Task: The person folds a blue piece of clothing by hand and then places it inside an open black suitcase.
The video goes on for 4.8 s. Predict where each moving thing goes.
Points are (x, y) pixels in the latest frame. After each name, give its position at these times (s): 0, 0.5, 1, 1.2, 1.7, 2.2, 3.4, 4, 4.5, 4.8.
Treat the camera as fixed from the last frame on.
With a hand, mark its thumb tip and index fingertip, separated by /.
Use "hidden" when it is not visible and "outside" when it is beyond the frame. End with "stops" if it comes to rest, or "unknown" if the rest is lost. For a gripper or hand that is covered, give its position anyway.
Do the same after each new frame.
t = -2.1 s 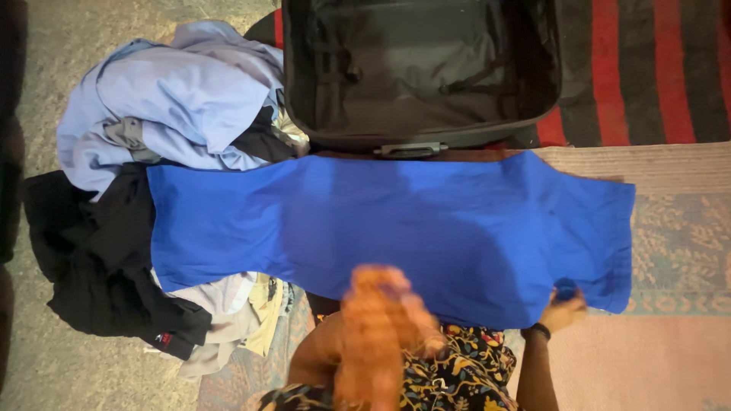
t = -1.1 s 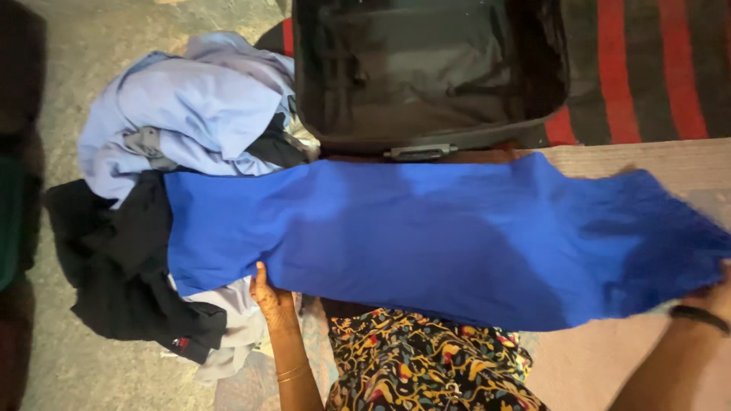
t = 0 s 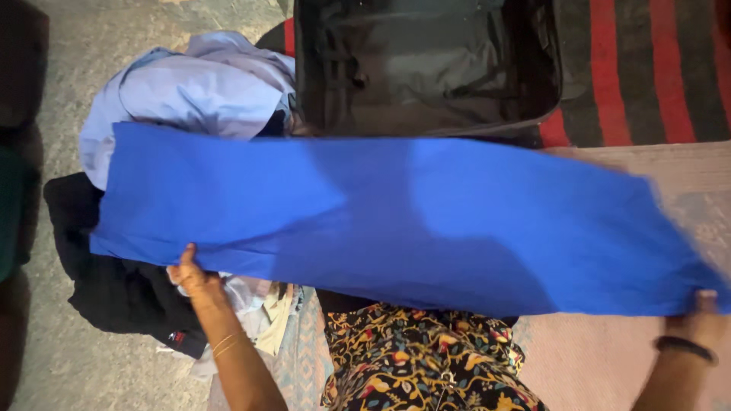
royal blue trousers: (383, 219) (363, 228) (359, 231) (358, 240) (355, 239) (361, 209) (424, 209) (416, 207) (415, 188) (430, 182)
left hand: (195, 243)/(173, 239) (180, 237)/(166, 236) (161, 236)/(142, 228) (142, 255)/(130, 251) (136, 264)/(109, 271) (177, 204)/(137, 207) (540, 297)/(521, 280) (528, 264)/(539, 254) (528, 278)/(541, 257) (530, 279)/(541, 255)
right hand: (696, 282)/(687, 271) (550, 305)/(571, 299) (505, 313)/(527, 290) (533, 341)/(536, 321) (539, 298)/(539, 276) (516, 241)/(535, 233) (649, 295)/(684, 288) (631, 237)/(646, 239) (618, 212)/(640, 209) (648, 210)/(672, 196)

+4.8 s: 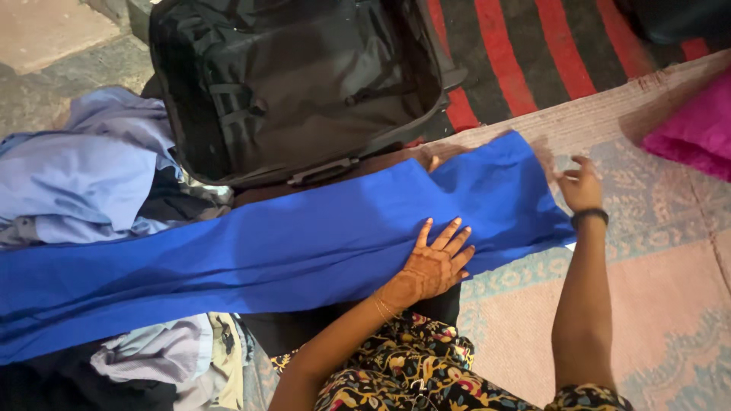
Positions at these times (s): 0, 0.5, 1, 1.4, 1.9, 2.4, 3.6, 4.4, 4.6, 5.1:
royal blue trousers: (297, 249) (291, 253) (292, 258) (301, 246) (305, 252) (300, 261) (273, 268) (286, 261) (285, 264) (293, 263)
left hand: (466, 276)/(471, 249) (467, 268)/(467, 262) (470, 262)/(476, 257) (433, 272)/(422, 234) (433, 244)/(429, 243) (351, 298)/(332, 284) (278, 318)/(267, 287) (296, 303)/(277, 272) (366, 295)/(354, 257) (452, 300)/(453, 247)
right hand: (557, 173)/(573, 155) (558, 255)/(560, 238) (565, 214)/(563, 209) (546, 204)/(554, 185) (561, 218)/(570, 214) (389, 279)/(389, 254) (298, 320)/(288, 286) (436, 254)/(446, 220) (476, 243)/(495, 222) (515, 234)/(503, 229)

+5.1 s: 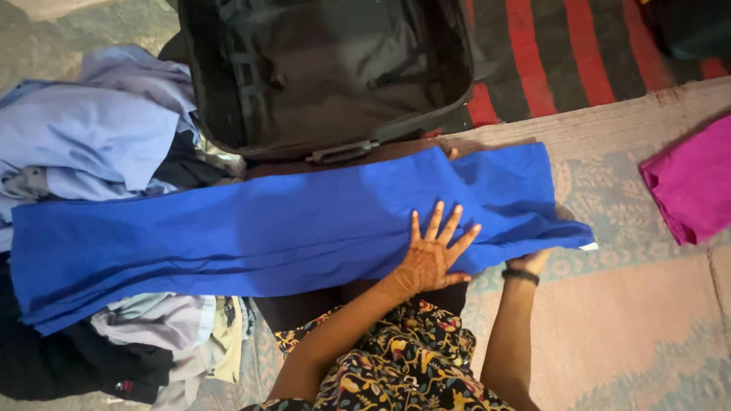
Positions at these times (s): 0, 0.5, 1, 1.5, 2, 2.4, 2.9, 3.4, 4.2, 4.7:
royal blue trousers: (308, 232) (327, 231) (360, 233) (372, 229) (363, 231) (366, 227) (359, 230) (363, 229) (242, 267) (237, 262)
left hand: (468, 281)/(475, 229) (449, 271)/(457, 256) (464, 288)/(489, 270) (394, 276)/(403, 243) (211, 292)/(194, 286) (185, 272)/(179, 270) (168, 268)/(158, 281) (145, 261)/(142, 262) outside outside
right hand: (532, 226)/(519, 220) (644, 202)/(642, 184) (653, 256)/(646, 253) (421, 259)/(426, 230) (418, 257)/(423, 237) (418, 257)/(421, 239) (416, 257)/(420, 240) (413, 261)/(414, 239) (299, 278)/(288, 245) (287, 279)/(277, 242)

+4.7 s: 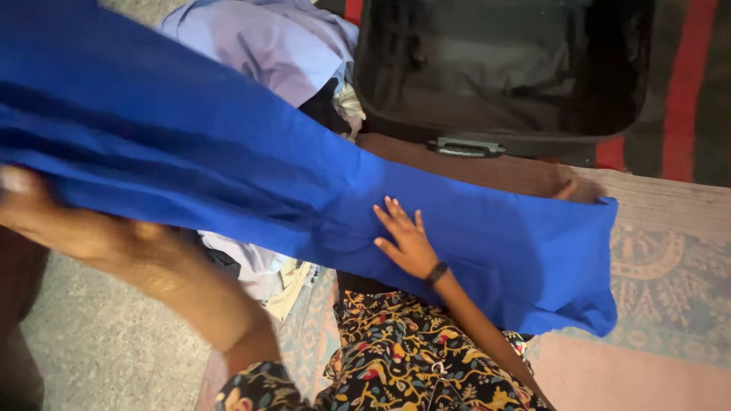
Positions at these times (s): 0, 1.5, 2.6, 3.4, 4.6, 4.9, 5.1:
royal blue trousers: (348, 209) (512, 257) (547, 245) (462, 253) (477, 226) (465, 224) (466, 218)
left hand: (55, 144)/(55, 119) (425, 231)/(407, 217) (372, 215)/(374, 205) (312, 205)/(302, 183) (331, 193)/(324, 189) (418, 227)/(390, 177) (500, 247)/(497, 203)
right hand: (374, 242)/(376, 206) (636, 304)/(662, 280) outside (590, 333)/(598, 308) (632, 268)/(662, 231) (597, 244)/(620, 211) (497, 241)/(510, 202)

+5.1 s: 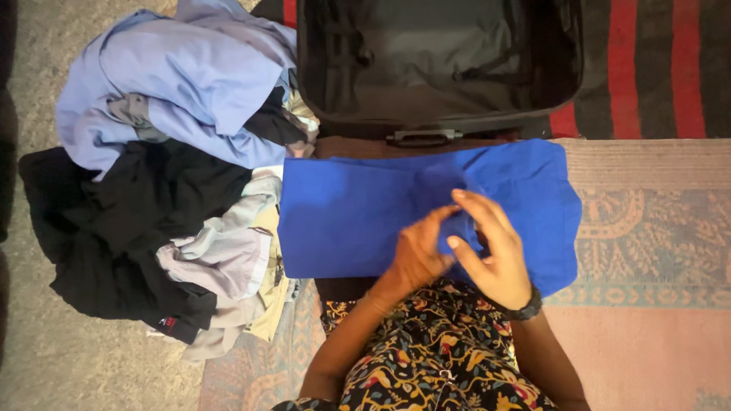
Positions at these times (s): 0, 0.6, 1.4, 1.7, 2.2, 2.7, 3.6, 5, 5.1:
royal blue trousers: (432, 217) (383, 214) (381, 215) (376, 221) stops
left hand: (467, 244)/(457, 201) (199, 182)/(168, 177) (448, 272)/(444, 257) (443, 276)/(437, 250) (448, 260)/(442, 250) (492, 303)/(501, 260) (234, 219)/(207, 226) (177, 198)/(176, 193) (169, 203)/(165, 196)
right hand: (461, 241)/(467, 201) (537, 299)/(559, 256) (594, 277)/(585, 259) (570, 283)/(574, 277) (567, 242)/(568, 248) (526, 261)/(549, 229) (600, 245)/(612, 215) (516, 249)/(522, 202) (524, 250)/(527, 204)

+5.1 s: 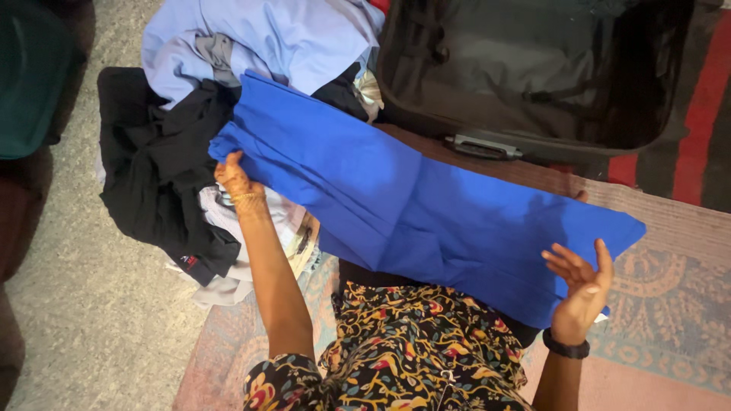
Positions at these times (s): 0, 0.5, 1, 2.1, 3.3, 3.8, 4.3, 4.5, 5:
royal blue trousers: (423, 218) (431, 221) (482, 239) (479, 250) (472, 243) (468, 241) (465, 241) (464, 241) (452, 235)
left hand: (232, 147)/(229, 139) (277, 155)/(271, 160) (593, 347)/(624, 321) (443, 257)/(442, 220) (385, 188)/(375, 165) (446, 183)/(445, 174) (464, 194)/(460, 159) (522, 260)/(532, 221) (510, 238)/(506, 198)
right hand: (594, 287)/(601, 241) (592, 275)/(589, 240) (664, 324)/(627, 306) (633, 325)/(637, 322) (627, 284)/(644, 278) (656, 252)/(673, 248) (629, 255)/(660, 241) (524, 261)/(539, 235) (601, 245)/(618, 224)

